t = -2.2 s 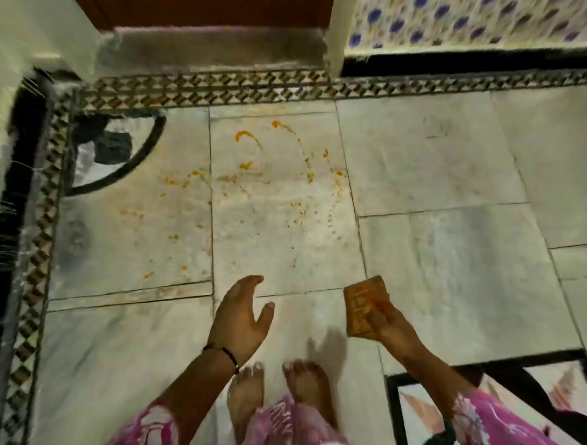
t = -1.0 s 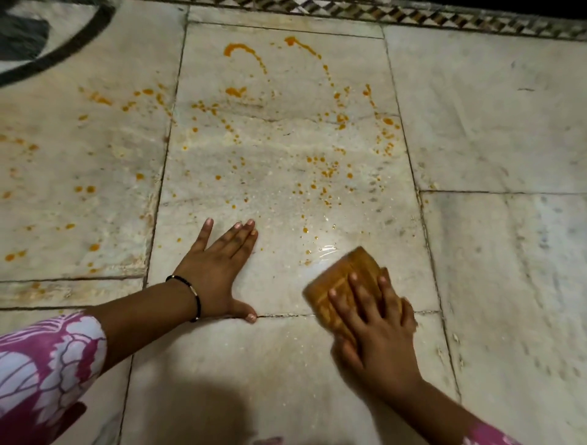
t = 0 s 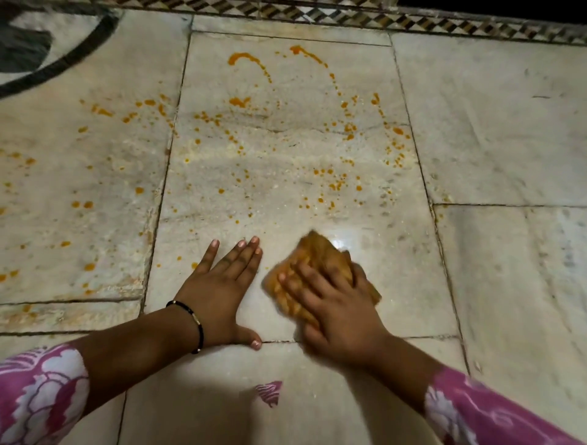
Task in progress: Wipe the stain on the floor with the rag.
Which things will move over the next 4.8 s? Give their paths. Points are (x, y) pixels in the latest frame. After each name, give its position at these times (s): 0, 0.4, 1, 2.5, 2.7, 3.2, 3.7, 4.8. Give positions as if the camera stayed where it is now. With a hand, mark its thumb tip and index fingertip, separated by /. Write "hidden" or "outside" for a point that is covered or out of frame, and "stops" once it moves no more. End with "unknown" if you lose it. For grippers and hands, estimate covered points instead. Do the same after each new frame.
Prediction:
brown cleaning rag: (316, 277) (314, 245) (310, 285) (359, 243) (380, 190) (371, 177) (329, 163) (444, 194)
left hand: (271, 339)/(259, 241) (272, 338)/(257, 238) (267, 343)/(242, 248) (308, 294)/(277, 196) (310, 293)/(281, 196) (312, 293)/(286, 192) (317, 281)/(290, 186) (350, 218)/(321, 173)
right hand: (302, 322)/(288, 273) (296, 279)/(289, 236) (296, 334)/(279, 284) (339, 272)/(328, 229) (349, 200)/(355, 164) (340, 186)/(345, 154) (308, 187)/(305, 154) (420, 202)/(425, 172)

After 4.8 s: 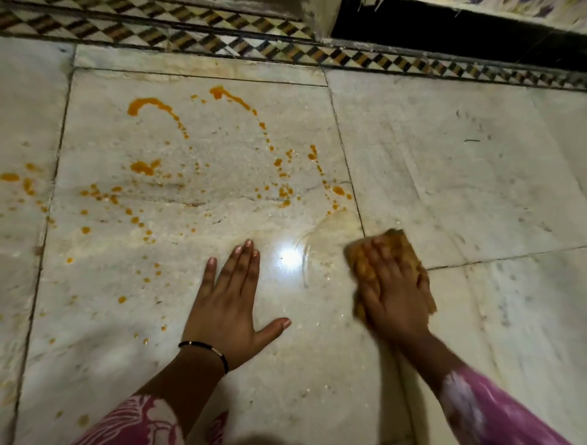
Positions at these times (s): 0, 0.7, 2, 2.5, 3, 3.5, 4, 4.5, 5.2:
brown cleaning rag: (389, 271) (331, 248) (306, 232) (342, 234) (352, 220) (355, 175) (306, 154) (263, 196) (302, 265)
left hand: (289, 314)/(254, 253) (288, 315)/(254, 255) (288, 314)/(239, 251) (288, 313)/(240, 249) (288, 313)/(237, 248) (287, 312)/(237, 245) (288, 312)/(238, 246) (287, 312)/(233, 241) (198, 389)/(151, 272)
right hand: (365, 281)/(369, 241) (306, 266)/(309, 228) (282, 254)/(271, 225) (322, 247)/(315, 220) (327, 224)/(325, 198) (330, 169)/(329, 153) (282, 162)/(277, 145) (250, 217)/(231, 185) (289, 271)/(267, 235)

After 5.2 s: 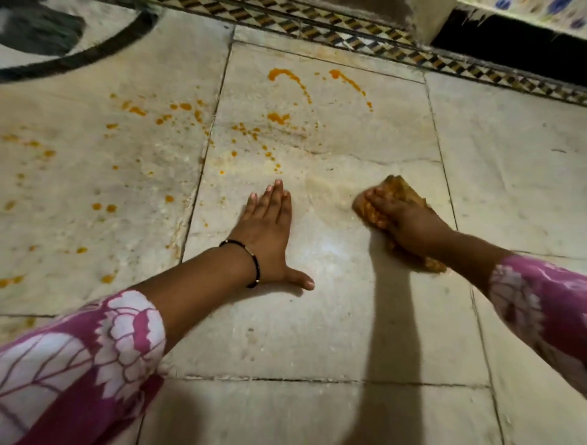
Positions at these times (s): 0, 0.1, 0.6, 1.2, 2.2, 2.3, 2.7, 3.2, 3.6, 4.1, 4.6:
brown cleaning rag: (398, 216) (373, 197) (305, 349) (229, 295) (157, 329) (169, 269) (116, 322) (167, 331) (165, 240) (59, 237) (116, 214)
left hand: (314, 284)/(288, 185) (285, 300)/(277, 194) (241, 343)/(211, 247) (141, 304)/(109, 243) (110, 415)/(37, 376) (109, 415)/(36, 375) (112, 414)/(32, 379) (65, 376)/outside (29, 396)/outside (41, 395)/outside (44, 395)/outside
right hand: (384, 220)/(371, 185) (349, 207)/(340, 170) (273, 377)/(255, 332) (202, 322)/(176, 288) (120, 378)/(91, 349) (142, 304)/(116, 278) (87, 378)/(37, 357) (148, 392)/(110, 372) (136, 265)/(99, 241) (27, 261)/outside (94, 233)/(54, 211)

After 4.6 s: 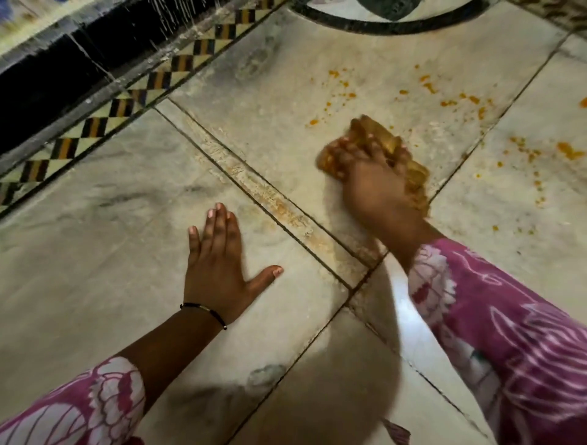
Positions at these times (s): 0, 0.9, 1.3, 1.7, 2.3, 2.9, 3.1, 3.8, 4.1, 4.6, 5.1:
brown cleaning rag: (374, 167) (434, 262) (462, 320) (543, 343) (530, 326) (586, 309) (501, 229) (582, 258) (544, 194) (552, 210) (567, 197)
left hand: (281, 263)/(230, 213) (377, 303)/(365, 208) (380, 300)/(364, 210) (381, 299)/(364, 209) (380, 299)/(364, 209) (381, 299)/(364, 211) (389, 305)/(374, 215) (510, 236)/(461, 158) (508, 228)/(460, 163) (499, 233)/(456, 171) (497, 232)/(459, 169)
right hand: (352, 173)/(336, 142) (391, 259)/(391, 228) (414, 309)/(424, 278) (495, 316)/(508, 290) (488, 321)/(479, 287) (545, 278)/(539, 255) (466, 215)/(463, 201) (544, 275)/(525, 231) (507, 191)/(511, 160) (511, 207)/(515, 179) (526, 189)/(533, 163)

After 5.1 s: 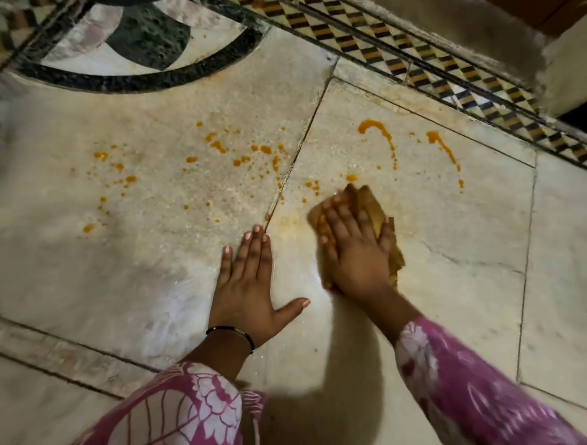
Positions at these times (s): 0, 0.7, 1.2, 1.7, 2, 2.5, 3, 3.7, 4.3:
brown cleaning rag: (358, 236) (386, 256) (380, 249) (378, 294) (414, 259) (420, 270) (474, 246) (435, 139) (398, 161)
left hand: (307, 295)/(265, 234) (307, 293)/(263, 232) (308, 293)/(264, 232) (309, 297)/(264, 235) (307, 293)/(262, 234) (312, 296)/(264, 232) (377, 228)/(353, 159) (374, 223)/(347, 166) (374, 220)/(336, 161)
right hand: (326, 237)/(329, 205) (355, 259)/(354, 227) (349, 251)/(348, 218) (358, 326)/(345, 290) (377, 255)/(386, 213) (393, 273)/(393, 233) (447, 236)/(451, 208) (410, 128)/(419, 107) (374, 165)/(367, 139)

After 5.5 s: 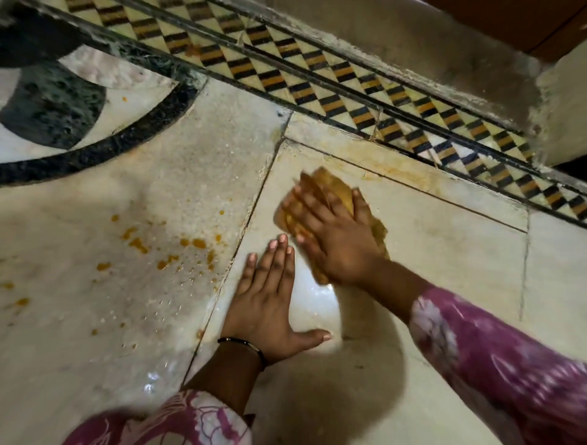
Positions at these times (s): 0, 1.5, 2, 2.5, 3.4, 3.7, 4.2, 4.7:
brown cleaning rag: (330, 222) (199, 261) (183, 318) (147, 328) (35, 326) outside (58, 361) (109, 210)
left hand: (332, 328)/(288, 246) (182, 416)/(95, 366) (179, 415)/(98, 367) (118, 430)/(5, 397) (18, 443)/outside (17, 444)/outside outside outside
right hand: (302, 231)/(293, 196) (165, 282)/(150, 244) (157, 347)/(131, 314) (121, 371)/(97, 340) (19, 372)/outside outside (42, 408)/outside (88, 235)/(62, 205)

